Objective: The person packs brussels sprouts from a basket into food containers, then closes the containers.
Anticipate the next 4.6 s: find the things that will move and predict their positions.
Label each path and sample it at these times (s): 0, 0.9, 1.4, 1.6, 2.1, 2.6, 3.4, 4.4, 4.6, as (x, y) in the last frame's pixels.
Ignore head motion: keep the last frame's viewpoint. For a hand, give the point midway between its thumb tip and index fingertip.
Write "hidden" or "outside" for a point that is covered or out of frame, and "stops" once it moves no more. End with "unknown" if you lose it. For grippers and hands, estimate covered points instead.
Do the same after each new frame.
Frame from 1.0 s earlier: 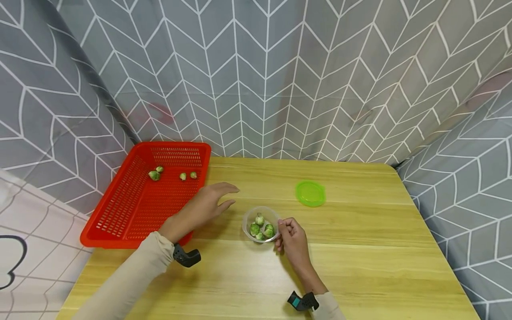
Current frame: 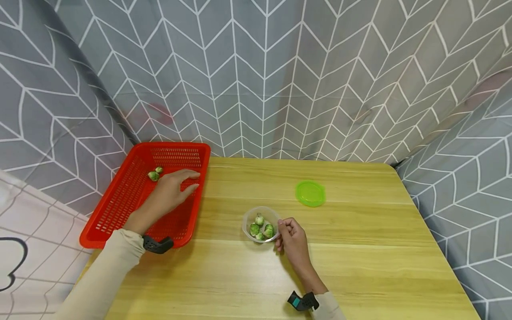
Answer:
large dark green brussels sprout: (154, 177) (154, 177) (155, 173) (155, 174) (156, 176) (156, 176) (158, 176) (176, 177) (179, 177)
left hand: (195, 181) (162, 172) (151, 172) (149, 173) (151, 177) (150, 179) (155, 177) (173, 178) (176, 178)

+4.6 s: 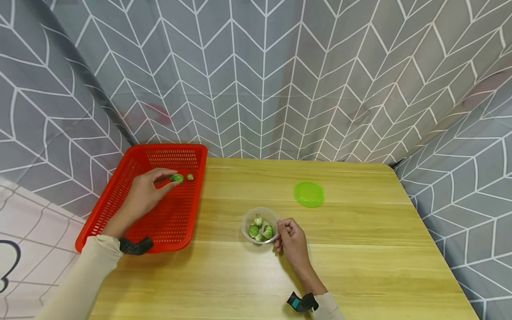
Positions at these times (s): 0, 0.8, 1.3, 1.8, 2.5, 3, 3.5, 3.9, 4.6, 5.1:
large dark green brussels sprout: (178, 178) (202, 186) (230, 201) (246, 207) (261, 215) (268, 221) stops
left hand: (174, 179) (199, 188) (228, 204) (246, 210) (260, 218) (268, 224) stops

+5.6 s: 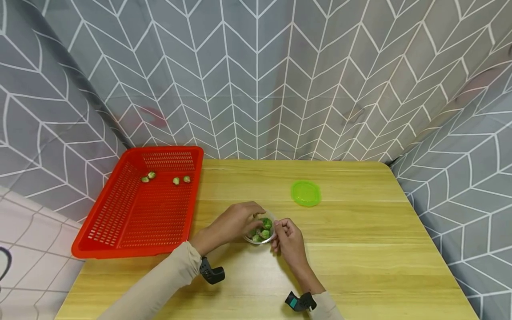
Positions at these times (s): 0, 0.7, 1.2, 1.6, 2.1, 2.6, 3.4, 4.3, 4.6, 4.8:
left hand: (262, 220) (246, 207) (227, 194) (211, 185) (188, 173) (176, 174) (173, 180) stops

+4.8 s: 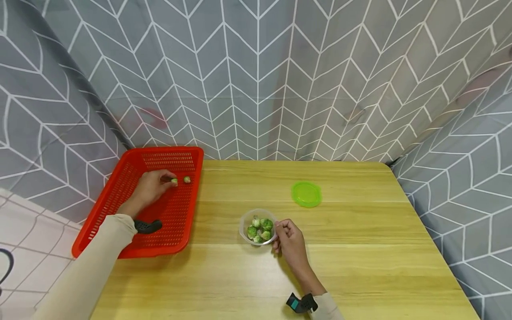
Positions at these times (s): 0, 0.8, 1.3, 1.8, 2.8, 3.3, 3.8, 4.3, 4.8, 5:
pale green brussels sprout: (174, 181) (176, 183) (187, 187) (205, 193) (250, 216) (258, 223) (260, 228) stops
left hand: (171, 182) (174, 183) (185, 187) (203, 195) (249, 218) (258, 225) (260, 231) (261, 233) (259, 226) (257, 223)

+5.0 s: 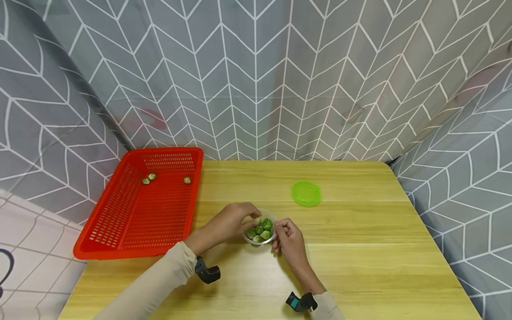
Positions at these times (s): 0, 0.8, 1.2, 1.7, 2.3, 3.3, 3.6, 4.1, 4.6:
left hand: (257, 222) (239, 205) (224, 195) (203, 181) (184, 175) stops

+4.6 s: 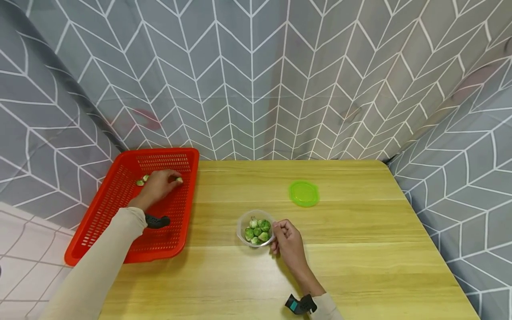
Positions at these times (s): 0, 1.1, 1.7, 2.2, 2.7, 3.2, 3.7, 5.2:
small pale brussels sprout: (179, 180) (176, 179) (181, 177) (193, 181) (208, 189) (226, 203) (245, 218) hidden
left hand: (177, 180) (174, 179) (180, 176) (192, 180) (207, 190) (226, 204) (245, 219) (261, 243)

